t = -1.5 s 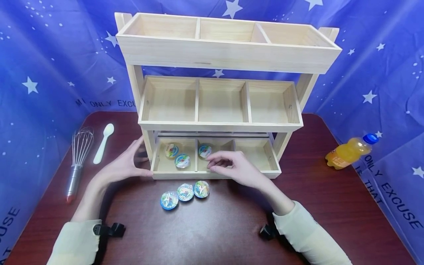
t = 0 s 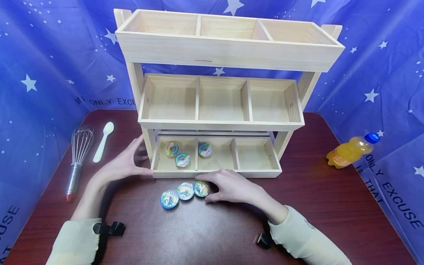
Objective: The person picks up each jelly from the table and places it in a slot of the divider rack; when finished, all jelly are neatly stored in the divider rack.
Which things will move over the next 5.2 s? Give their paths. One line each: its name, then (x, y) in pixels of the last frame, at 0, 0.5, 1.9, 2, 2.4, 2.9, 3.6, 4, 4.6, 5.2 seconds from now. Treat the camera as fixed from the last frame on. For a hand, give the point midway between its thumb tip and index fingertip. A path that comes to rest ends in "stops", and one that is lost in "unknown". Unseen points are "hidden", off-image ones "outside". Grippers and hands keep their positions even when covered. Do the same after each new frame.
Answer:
small jelly cup with colorful lid: (201, 188) (202, 189) (204, 190) (205, 190) (208, 188) (213, 182) (224, 165) (227, 158) (227, 149) (224, 148)
right hand: (202, 191) (203, 191) (205, 192) (206, 192) (209, 191) (213, 184) (227, 168) (229, 160) (229, 151) (226, 150)

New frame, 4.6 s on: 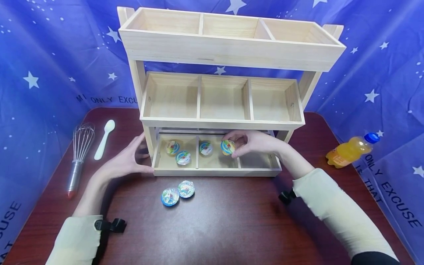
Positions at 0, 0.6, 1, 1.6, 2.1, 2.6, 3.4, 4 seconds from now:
small jelly cup with colorful lid: (228, 147) (224, 147) (222, 149) (222, 151) stops
right hand: (230, 149) (227, 149) (225, 153) (224, 155) (223, 159) (224, 158) (221, 150) (220, 145)

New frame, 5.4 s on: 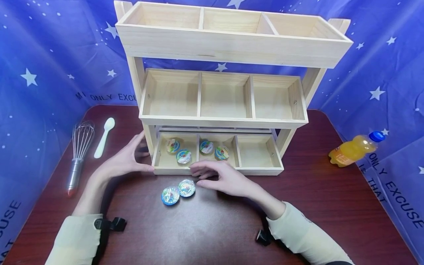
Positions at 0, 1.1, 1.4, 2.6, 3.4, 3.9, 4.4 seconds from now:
small jelly cup with colorful lid: (187, 188) (187, 188) (187, 189) (190, 190) (193, 192) (196, 193) (205, 185)
right hand: (195, 177) (184, 190) (185, 191) (188, 193) (192, 197) (195, 198) (206, 189)

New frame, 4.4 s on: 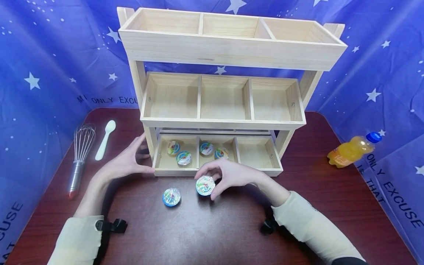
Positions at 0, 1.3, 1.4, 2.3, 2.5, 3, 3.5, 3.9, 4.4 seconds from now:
small jelly cup with colorful lid: (205, 185) (235, 159) (237, 158) (248, 148) (248, 146) (248, 146) (246, 150) stops
right hand: (206, 190) (237, 163) (238, 161) (249, 151) (250, 149) (249, 149) (246, 152) stops

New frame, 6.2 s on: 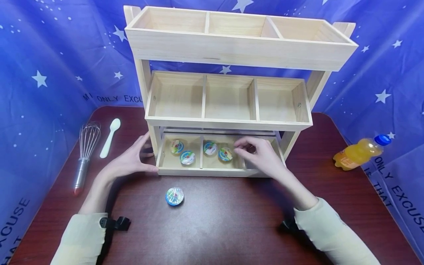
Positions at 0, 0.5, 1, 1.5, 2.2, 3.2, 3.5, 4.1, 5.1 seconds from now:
small jelly cup with colorful lid: (175, 196) (175, 196) (175, 196) (175, 196) (175, 196) (175, 197) (175, 197) (175, 197) (195, 197)
right hand: (238, 149) (212, 151) (190, 170) (183, 179) (176, 189) (176, 196) (176, 197) (177, 198) (196, 200)

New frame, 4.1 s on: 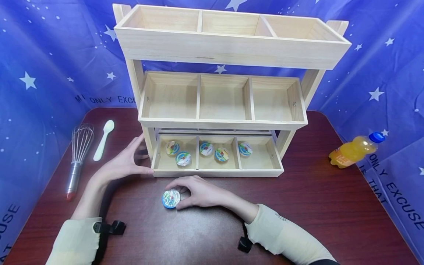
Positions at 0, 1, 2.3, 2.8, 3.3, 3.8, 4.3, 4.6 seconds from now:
small jelly cup with colorful lid: (171, 199) (191, 199) (236, 183) (247, 176) (258, 164) (263, 157) stops
right hand: (172, 200) (192, 201) (239, 185) (251, 179) (263, 167) (268, 160) stops

